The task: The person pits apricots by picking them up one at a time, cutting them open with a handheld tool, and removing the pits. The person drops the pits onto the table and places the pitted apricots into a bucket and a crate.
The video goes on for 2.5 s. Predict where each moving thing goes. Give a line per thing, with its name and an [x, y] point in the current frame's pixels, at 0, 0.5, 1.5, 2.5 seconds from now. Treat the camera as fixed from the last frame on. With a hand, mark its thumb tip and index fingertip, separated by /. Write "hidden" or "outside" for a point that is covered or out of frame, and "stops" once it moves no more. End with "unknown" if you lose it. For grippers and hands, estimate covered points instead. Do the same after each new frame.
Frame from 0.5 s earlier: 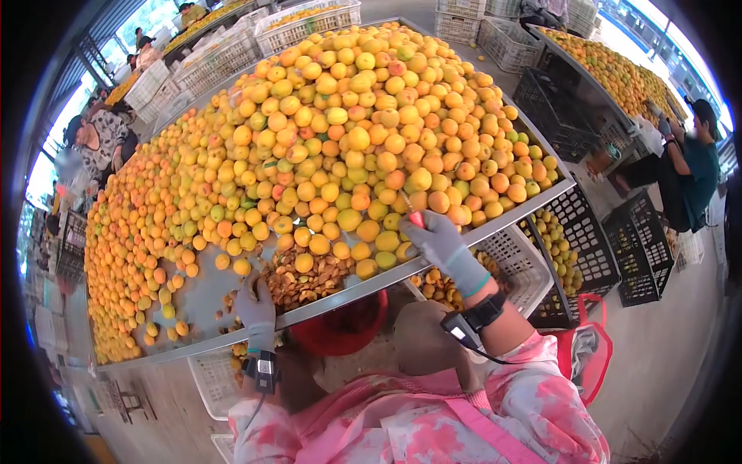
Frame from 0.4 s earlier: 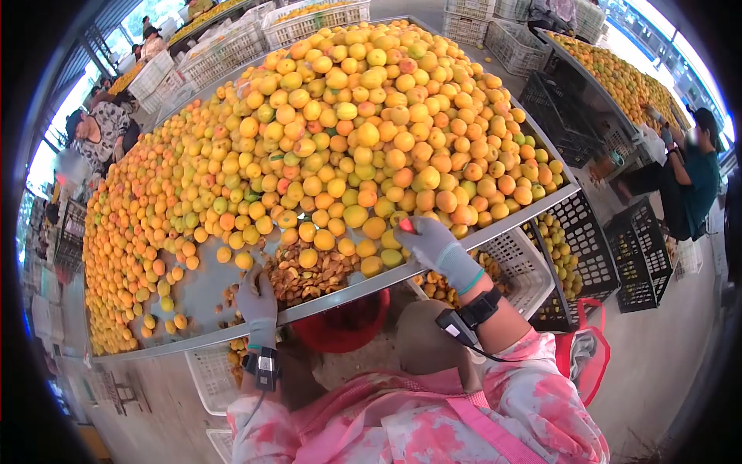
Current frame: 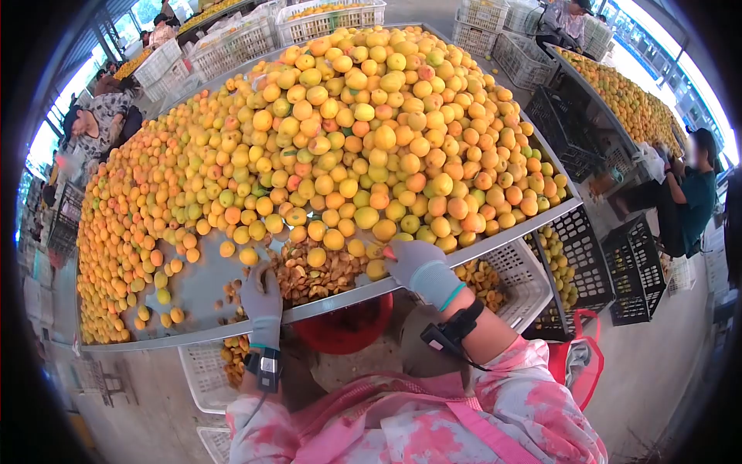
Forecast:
red-handled pitting knife: [387, 252] [367, 261] [462, 283] [567, 283]
yellow-green apricot: hidden [400, 245] [442, 266] [574, 262]
right hand: [388, 257]/[398, 253] [369, 273]/[381, 260] [461, 265]/[447, 266] [585, 263]/[575, 259]

